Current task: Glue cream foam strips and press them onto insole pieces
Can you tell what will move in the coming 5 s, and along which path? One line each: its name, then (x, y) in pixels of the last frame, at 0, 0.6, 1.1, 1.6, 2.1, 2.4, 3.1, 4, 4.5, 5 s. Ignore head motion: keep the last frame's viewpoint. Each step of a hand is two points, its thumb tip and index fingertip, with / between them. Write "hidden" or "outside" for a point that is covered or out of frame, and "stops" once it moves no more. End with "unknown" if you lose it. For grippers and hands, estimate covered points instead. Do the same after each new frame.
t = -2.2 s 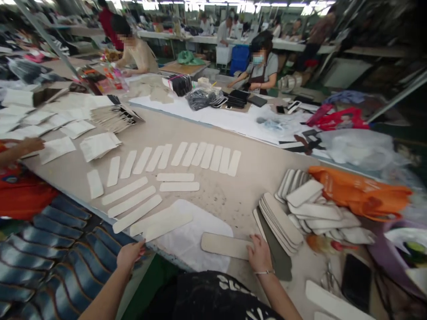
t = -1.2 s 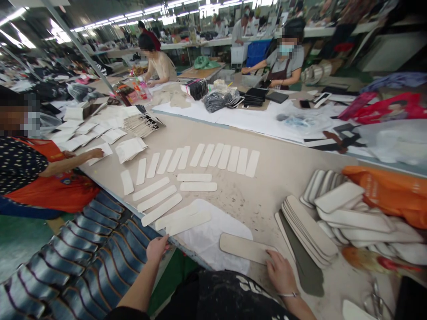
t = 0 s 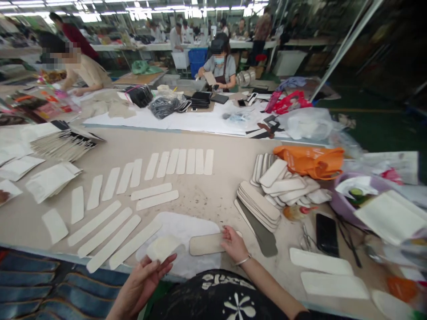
cream foam strip: (163, 248) (203, 234) (216, 242) stops
beige insole piece: (208, 244) (218, 241) stops
left hand: (158, 260)/(161, 254) (180, 255)/(178, 250) (182, 246)/(183, 244) (184, 250)/(184, 248) (191, 243)/(190, 248) (192, 241)/(191, 247) stops
right hand: (222, 244)/(222, 228) (238, 230)/(237, 227) (245, 250)/(242, 249) (243, 253)/(240, 253) (241, 238)/(244, 238) (241, 238)/(243, 237) (241, 237)/(242, 237) (242, 238)/(242, 235) (241, 237)/(242, 235) (222, 250)/(220, 236)

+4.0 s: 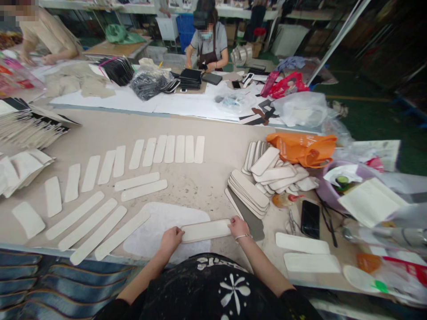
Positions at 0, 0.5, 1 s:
right hand: (232, 226)/(231, 223) (230, 225)/(232, 223) (211, 238)/(210, 225)

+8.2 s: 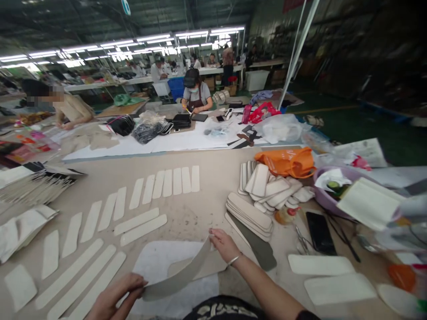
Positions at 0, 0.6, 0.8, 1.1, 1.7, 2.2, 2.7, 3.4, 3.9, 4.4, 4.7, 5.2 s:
cream foam strip: (183, 276) (197, 269) (196, 266) (197, 268) (197, 269) (197, 269) (197, 269) (197, 268) (198, 267) (196, 268) (196, 268) (195, 273)
beige insole piece: (200, 267) (200, 267) (200, 267) (200, 267) (200, 267) (200, 267) (200, 267) (196, 269) (197, 268) (196, 269) (195, 269) (195, 274)
left hand: (144, 293)/(146, 285) (169, 272)/(168, 272) (169, 269)/(169, 268) (169, 273)/(169, 272) (169, 275)/(170, 276) (168, 278)/(167, 271) (169, 281)/(167, 271) stops
right hand: (212, 238)/(207, 234) (226, 262)/(226, 258) (224, 258)/(225, 257) (223, 256)/(224, 256) (223, 255)/(224, 256) (223, 256)/(225, 255) (223, 256)/(225, 254) (223, 255)/(223, 254) (223, 255)/(223, 254) (223, 254)/(223, 254) (223, 255)/(223, 253) (225, 257)/(223, 248)

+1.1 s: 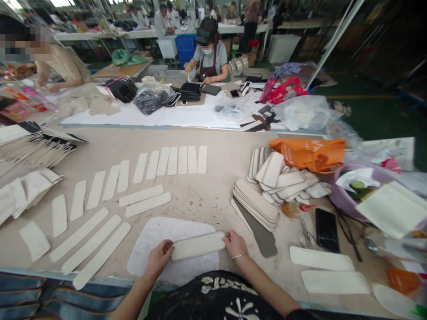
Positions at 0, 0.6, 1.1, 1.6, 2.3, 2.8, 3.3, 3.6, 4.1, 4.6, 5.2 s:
left hand: (172, 247)/(171, 245) (172, 249)/(172, 249) (170, 251)/(169, 245) (171, 253)/(169, 245) (171, 252)/(170, 244) (171, 252)/(170, 244) (171, 253)/(170, 244) (170, 253)/(170, 244) (169, 254)/(169, 245) (170, 258)/(171, 251) (173, 264)/(178, 261)

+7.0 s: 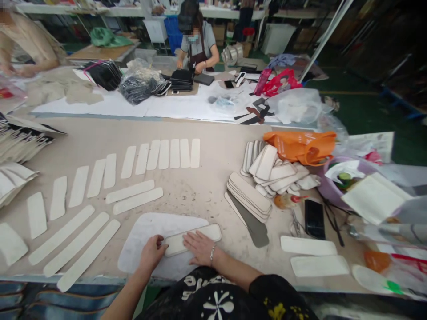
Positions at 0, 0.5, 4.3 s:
cream foam strip: (191, 240) (187, 242) (232, 154)
beige insole piece: (191, 241) (187, 243) (231, 154)
left hand: (164, 245)/(162, 241) (159, 247)/(159, 240) (110, 217)/(111, 221)
right hand: (188, 266)/(183, 242) (210, 250)/(209, 230) unknown

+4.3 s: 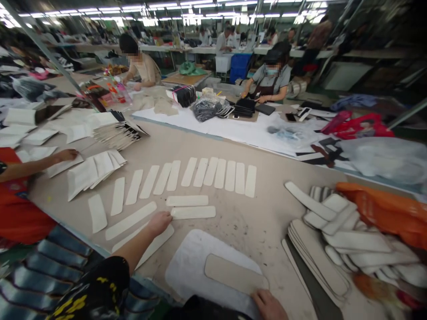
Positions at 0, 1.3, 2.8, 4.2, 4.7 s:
cream foam strip: (193, 212) (252, 274) (237, 272) stops
left hand: (171, 220)/(169, 223) (219, 263)/(214, 266) (211, 251)/(209, 246) (208, 258)/(207, 251) (207, 258)/(207, 251)

